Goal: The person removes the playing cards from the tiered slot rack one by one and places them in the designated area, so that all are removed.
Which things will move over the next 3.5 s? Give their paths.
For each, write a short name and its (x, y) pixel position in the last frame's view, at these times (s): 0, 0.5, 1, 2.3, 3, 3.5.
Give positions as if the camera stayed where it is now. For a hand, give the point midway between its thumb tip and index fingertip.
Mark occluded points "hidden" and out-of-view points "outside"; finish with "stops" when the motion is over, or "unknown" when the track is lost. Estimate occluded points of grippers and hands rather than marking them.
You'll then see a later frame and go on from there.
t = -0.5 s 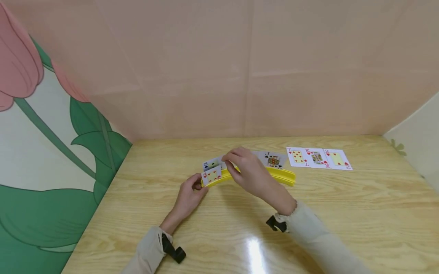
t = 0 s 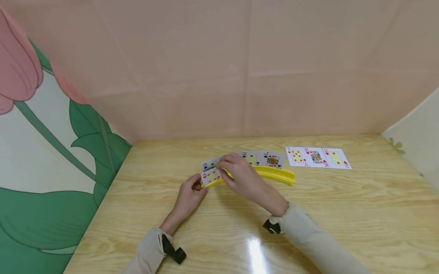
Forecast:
four of hearts card: (211, 177) (212, 179) (211, 179) (212, 174) (242, 166) (262, 161)
right hand: (226, 171) (227, 177) (227, 179) (226, 178) (256, 168) (278, 163)

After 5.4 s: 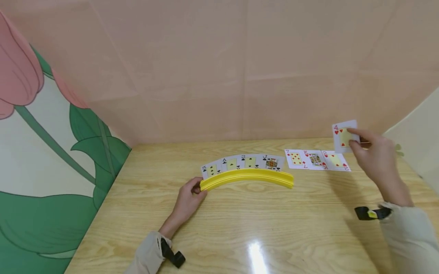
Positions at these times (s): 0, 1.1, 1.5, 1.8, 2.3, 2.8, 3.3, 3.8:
four of hearts card: (346, 137) (356, 152) (360, 159) (357, 161) (357, 161) (357, 161) (355, 160) hidden
right hand: (359, 136) (373, 151) (372, 162) (371, 165) (370, 165) (369, 164) (363, 156) (339, 146)

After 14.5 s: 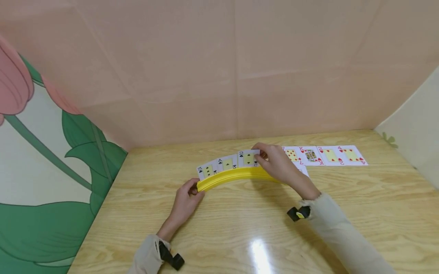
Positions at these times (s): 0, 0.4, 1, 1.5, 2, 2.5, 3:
two of spades card: (249, 158) (250, 158) (254, 156) (254, 150) (261, 154) (276, 162) (300, 152)
right hand: (261, 155) (262, 154) (265, 146) (267, 143) (274, 151) (290, 159) (315, 150)

